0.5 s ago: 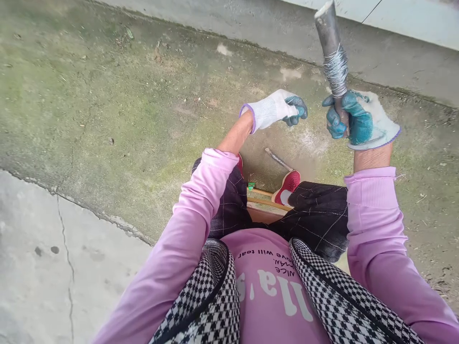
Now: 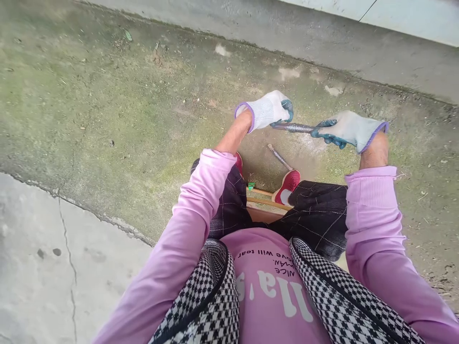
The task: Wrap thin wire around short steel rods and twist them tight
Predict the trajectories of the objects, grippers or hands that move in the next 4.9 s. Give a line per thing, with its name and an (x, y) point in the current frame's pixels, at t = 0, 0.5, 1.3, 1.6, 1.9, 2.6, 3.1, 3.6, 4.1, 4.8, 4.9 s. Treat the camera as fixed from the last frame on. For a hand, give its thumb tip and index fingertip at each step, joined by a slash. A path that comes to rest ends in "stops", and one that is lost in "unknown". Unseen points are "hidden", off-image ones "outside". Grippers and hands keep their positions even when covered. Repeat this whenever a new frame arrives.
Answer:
thick rod with wire coil: (298, 128) (317, 86) (303, 123) (312, 92) (313, 88) (305, 77) (316, 99) (307, 107) (332, 91) (341, 64) (350, 63)
thin silver wire: hidden (310, 101) (308, 94) (307, 92) (306, 89) (305, 81) hidden hidden hidden (318, 100) (318, 100)
left hand: (290, 119)/(289, 124) (292, 120)/(302, 122) unknown
right hand: (308, 138)/(316, 140) (311, 104)/(318, 109) (309, 132)/(318, 136) (309, 107)/(317, 114) (308, 100)/(315, 113) (310, 103)/(310, 104) (311, 115)/(308, 122) (302, 119)/(317, 122) (325, 121)/(306, 128) (325, 91)/(326, 100) (326, 93)/(325, 102)

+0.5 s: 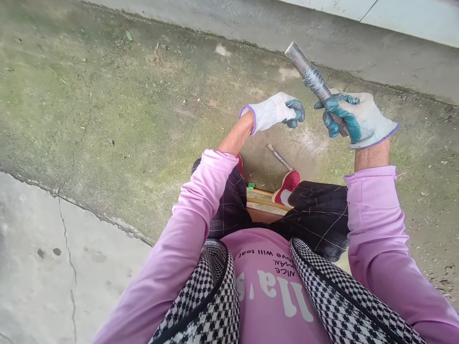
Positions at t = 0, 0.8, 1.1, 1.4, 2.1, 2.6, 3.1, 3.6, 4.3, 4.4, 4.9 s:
thick rod with wire coil: (317, 86) (303, 123) (311, 92) (313, 88) (305, 77) (315, 99) (306, 106) (331, 91) (340, 64) (350, 62) (291, 142)
thin silver wire: (310, 101) (307, 94) (306, 92) (305, 89) (305, 81) hidden hidden hidden (318, 100) stops
right hand: (310, 104)/(318, 109) (309, 132)/(318, 136) (309, 107)/(316, 114) (308, 100)/(315, 113) (310, 103)/(310, 103) (311, 114)/(308, 121) (302, 119)/(316, 122) (324, 121)/(305, 128) (325, 91)/(325, 99) (326, 93)/(324, 102) (293, 152)/(304, 150)

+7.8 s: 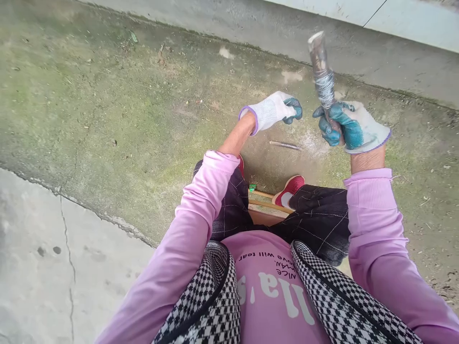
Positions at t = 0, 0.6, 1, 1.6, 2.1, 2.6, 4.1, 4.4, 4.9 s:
thick rod with wire coil: (325, 89) (298, 133) (327, 83) (341, 70) (345, 73) (314, 120) (309, 123) (333, 80) (292, 144)
thin silver wire: (314, 102) (315, 102) (316, 103) (321, 100) (322, 107) hidden hidden (318, 103) (314, 104)
left hand: (297, 116)/(300, 119) (287, 122)/(290, 127) (306, 121)/(308, 125) (307, 112)/(311, 119) (304, 119)/(308, 123) unknown
right hand: (310, 117)/(319, 119) (300, 143)/(314, 145) (314, 102)/(321, 111) (329, 94)/(329, 100) (326, 99)/(321, 108) (315, 137)/(305, 136) (305, 129)/(318, 131) (318, 100)/(324, 107) (297, 153)/(304, 152)

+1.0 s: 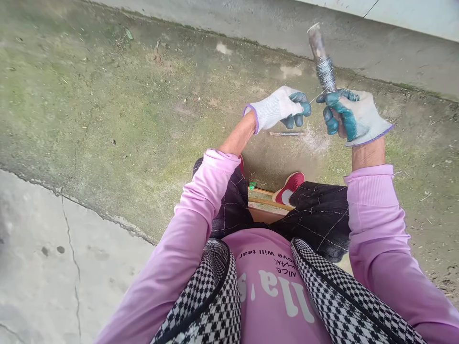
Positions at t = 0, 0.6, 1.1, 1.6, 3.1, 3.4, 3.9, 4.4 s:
thick rod with wire coil: (326, 76) (341, 63) (345, 66) (314, 115) (308, 119) (332, 74) (291, 141) (323, 81)
left hand: (305, 117)/(307, 121) (306, 108)/(310, 114) (303, 115)/(307, 119) unknown
right hand: (314, 97)/(320, 106) (328, 88)/(328, 95) (326, 93)/(321, 103) (314, 133)/(305, 132) (305, 125)/(318, 127) (318, 95)/(324, 102) (296, 150)/(304, 149) (312, 99)/(314, 99)

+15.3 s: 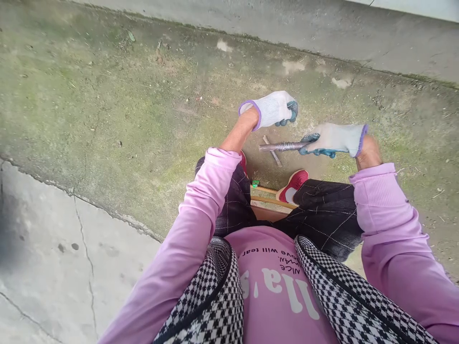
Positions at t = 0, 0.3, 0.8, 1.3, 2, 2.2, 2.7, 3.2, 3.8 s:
thick rod with wire coil: (289, 146) (313, 112) (309, 115) (312, 120) (327, 86) (334, 68) (303, 133) (304, 131) (316, 93)
thin silver wire: hidden hidden hidden hidden hidden (323, 90) hidden hidden (307, 96)
left hand: (286, 121)/(295, 124) (292, 120)/(298, 122) (292, 117)/(302, 120) (309, 123)/(305, 123) (312, 115)/(313, 117) (324, 103)/(317, 106) unknown
right hand: (295, 157)/(303, 154) (317, 126)/(326, 127) (308, 137)/(318, 131) (319, 128)/(326, 133) unknown

